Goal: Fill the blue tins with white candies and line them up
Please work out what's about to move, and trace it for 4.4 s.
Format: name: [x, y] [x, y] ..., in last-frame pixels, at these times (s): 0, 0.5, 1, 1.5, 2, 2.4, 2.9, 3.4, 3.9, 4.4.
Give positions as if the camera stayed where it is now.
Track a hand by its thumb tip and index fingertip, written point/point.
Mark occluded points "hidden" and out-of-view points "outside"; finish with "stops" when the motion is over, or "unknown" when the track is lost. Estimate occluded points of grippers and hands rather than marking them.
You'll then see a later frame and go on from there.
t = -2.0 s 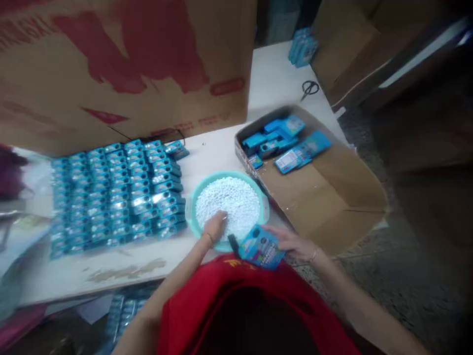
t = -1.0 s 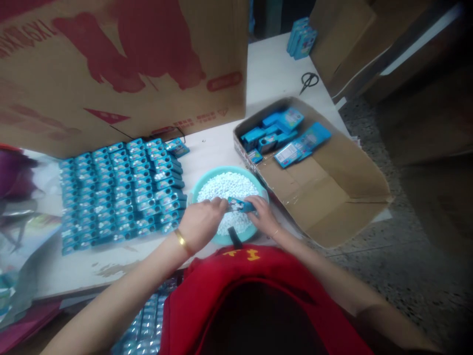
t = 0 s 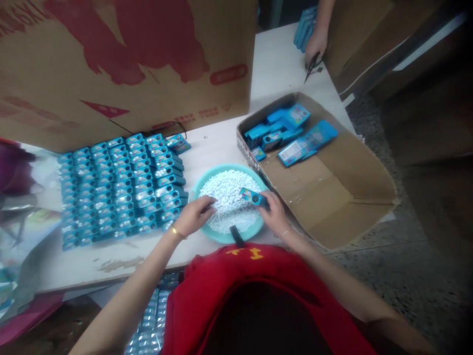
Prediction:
metal scoop: [228, 207] [236, 204] [230, 202] [228, 209] [235, 203] [230, 205] [229, 209] [237, 204] [231, 202] [228, 208]
blue candy tin: [253, 197] [245, 201] [255, 195] [249, 198] [244, 200] [253, 199] [252, 196] [243, 200] [254, 195] [248, 197]
left hand: [215, 210]/[216, 204] [223, 208]/[225, 210] [229, 206]/[231, 203] [215, 211]/[217, 205] [221, 208]/[221, 209] [230, 207]/[231, 204] [216, 211]/[218, 206] [225, 209]/[227, 210] [228, 206]/[230, 204] [216, 212]/[218, 206]
right hand: [259, 206]/[258, 195] [255, 208]/[249, 197] [261, 204]/[262, 193] [258, 206]/[253, 194] [254, 207]/[248, 197] [261, 207]/[260, 196] [261, 204]/[258, 194] [254, 208]/[248, 196] [259, 204]/[261, 194] [258, 206]/[254, 194]

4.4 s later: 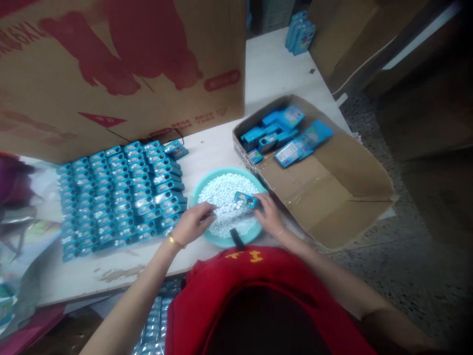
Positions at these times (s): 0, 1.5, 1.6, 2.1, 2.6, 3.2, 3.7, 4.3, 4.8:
metal scoop: [227, 212] [181, 152] [180, 149] [207, 208] [227, 212] [228, 212] [215, 206] [229, 211] [233, 209]
blue candy tin: [247, 200] [180, 157] stops
blue candy tin: [268, 141] [264, 140] [264, 141] [297, 147] [265, 226] [244, 208] [250, 204] [255, 208] [242, 207]
left hand: [215, 216]/[218, 210] [178, 160]/[176, 156] [175, 159]/[173, 151] [197, 211]/[199, 207] [231, 215]/[232, 212] [219, 217]/[220, 215] [206, 210]/[207, 210] [218, 214]/[219, 209] [224, 213]/[227, 218]
right hand: [257, 209]/[253, 197] [252, 146]/[266, 138] [256, 145]/[267, 139] [291, 158]/[302, 145] [268, 223]/[269, 212] [251, 213]/[245, 203] [254, 211]/[251, 200] [257, 215]/[258, 203] [246, 213]/[243, 202]

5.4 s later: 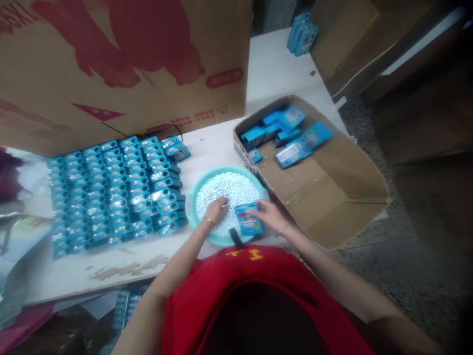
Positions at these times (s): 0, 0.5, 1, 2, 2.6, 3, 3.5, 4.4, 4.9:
metal scoop: [226, 203] [227, 209] [228, 201] [229, 210] [218, 210] [233, 211] [231, 208] [192, 147] [179, 146]
blue candy tin: [249, 219] [246, 207] [246, 206] [240, 205] [253, 198] [255, 196] [240, 204] [182, 152] [180, 153]
left hand: [228, 206]/[230, 204] [214, 213]/[217, 209] [213, 209]/[213, 208] [218, 215]/[219, 212] [211, 212]/[213, 212] [224, 216]/[224, 211] [221, 211]/[220, 212] [188, 156]/[184, 150] [180, 157]/[175, 150]
right hand: [247, 211]/[252, 206] [247, 213]/[247, 203] [247, 212]/[246, 202] [246, 211]/[243, 199] [255, 206]/[258, 195] [256, 203]/[260, 192] [244, 210]/[242, 199] [257, 144]/[257, 132] [259, 148]/[259, 139]

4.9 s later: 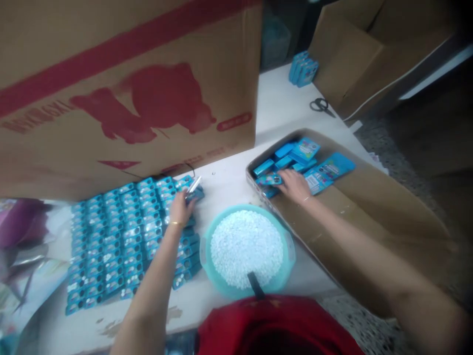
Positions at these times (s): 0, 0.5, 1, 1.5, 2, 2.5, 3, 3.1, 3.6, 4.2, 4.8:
metal scoop: [194, 186] [240, 259] [254, 265] [259, 273] [239, 248] [247, 264] [262, 271] [253, 257] [247, 251] [258, 263] [246, 250]
blue candy tin: [271, 179] [309, 264] [290, 261] [266, 258] [278, 252] [280, 246] [265, 253] [269, 252] [282, 244] [266, 253] [282, 251]
left hand: [195, 198]/[189, 190] [239, 265]/[241, 263] [240, 271]/[240, 263] [250, 280]/[248, 281] [237, 251]/[240, 248] [234, 269]/[234, 261] [249, 279]/[249, 279] [238, 269]/[239, 267] [250, 254]/[250, 248] [248, 271]/[246, 267] [243, 258]/[245, 254]
right hand: [276, 184]/[275, 175] [320, 262]/[311, 247] [296, 276]/[295, 256] [278, 267]/[268, 253] [286, 262]/[283, 244] [286, 257]/[285, 242] [275, 262]/[266, 248] [279, 260]/[271, 247] [285, 255]/[287, 239] [277, 261]/[269, 247] [283, 252]/[285, 238]

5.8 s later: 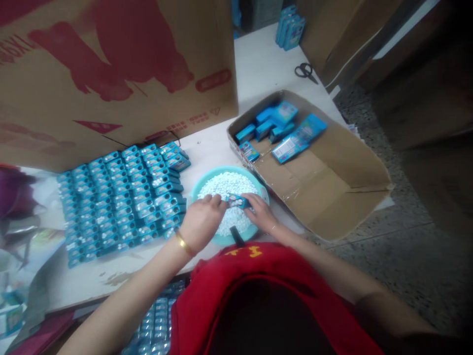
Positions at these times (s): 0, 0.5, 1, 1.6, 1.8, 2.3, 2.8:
metal scoop: [232, 204] [227, 201] [228, 207] [227, 201] [237, 197] [185, 158] [184, 162]
blue candy tin: [238, 201] [251, 193] [250, 192] [243, 203] [237, 207] [188, 172] [183, 168]
left hand: [220, 209]/[221, 212] [226, 206]/[228, 204] [215, 213]/[216, 207] [217, 210]/[221, 202] [226, 212]/[227, 191] [182, 170]/[179, 165] [181, 172]/[179, 167]
right hand: [247, 208]/[239, 196] [253, 200]/[254, 188] [254, 200]/[253, 188] [245, 208]/[241, 197] [239, 210]/[235, 199] [245, 151]/[254, 143] [249, 151]/[257, 142]

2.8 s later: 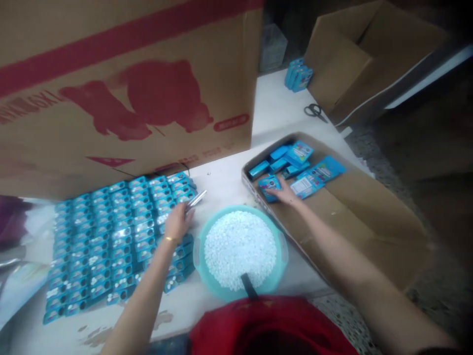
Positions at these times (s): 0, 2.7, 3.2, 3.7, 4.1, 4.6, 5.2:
metal scoop: [197, 200] [248, 273] [242, 264] [237, 257] [243, 270] [240, 254] [240, 251]
blue candy tin: [270, 187] [257, 256] [261, 248] [266, 240] [258, 253] [262, 255] [277, 244]
left hand: [193, 213]/[190, 206] [233, 279]/[236, 274] unknown
right hand: [266, 190]/[272, 180] [271, 264]/[261, 250] [268, 234]/[264, 226] [273, 249]/[273, 233] [271, 263]/[263, 249] [270, 263]/[264, 250] [279, 257]/[282, 240]

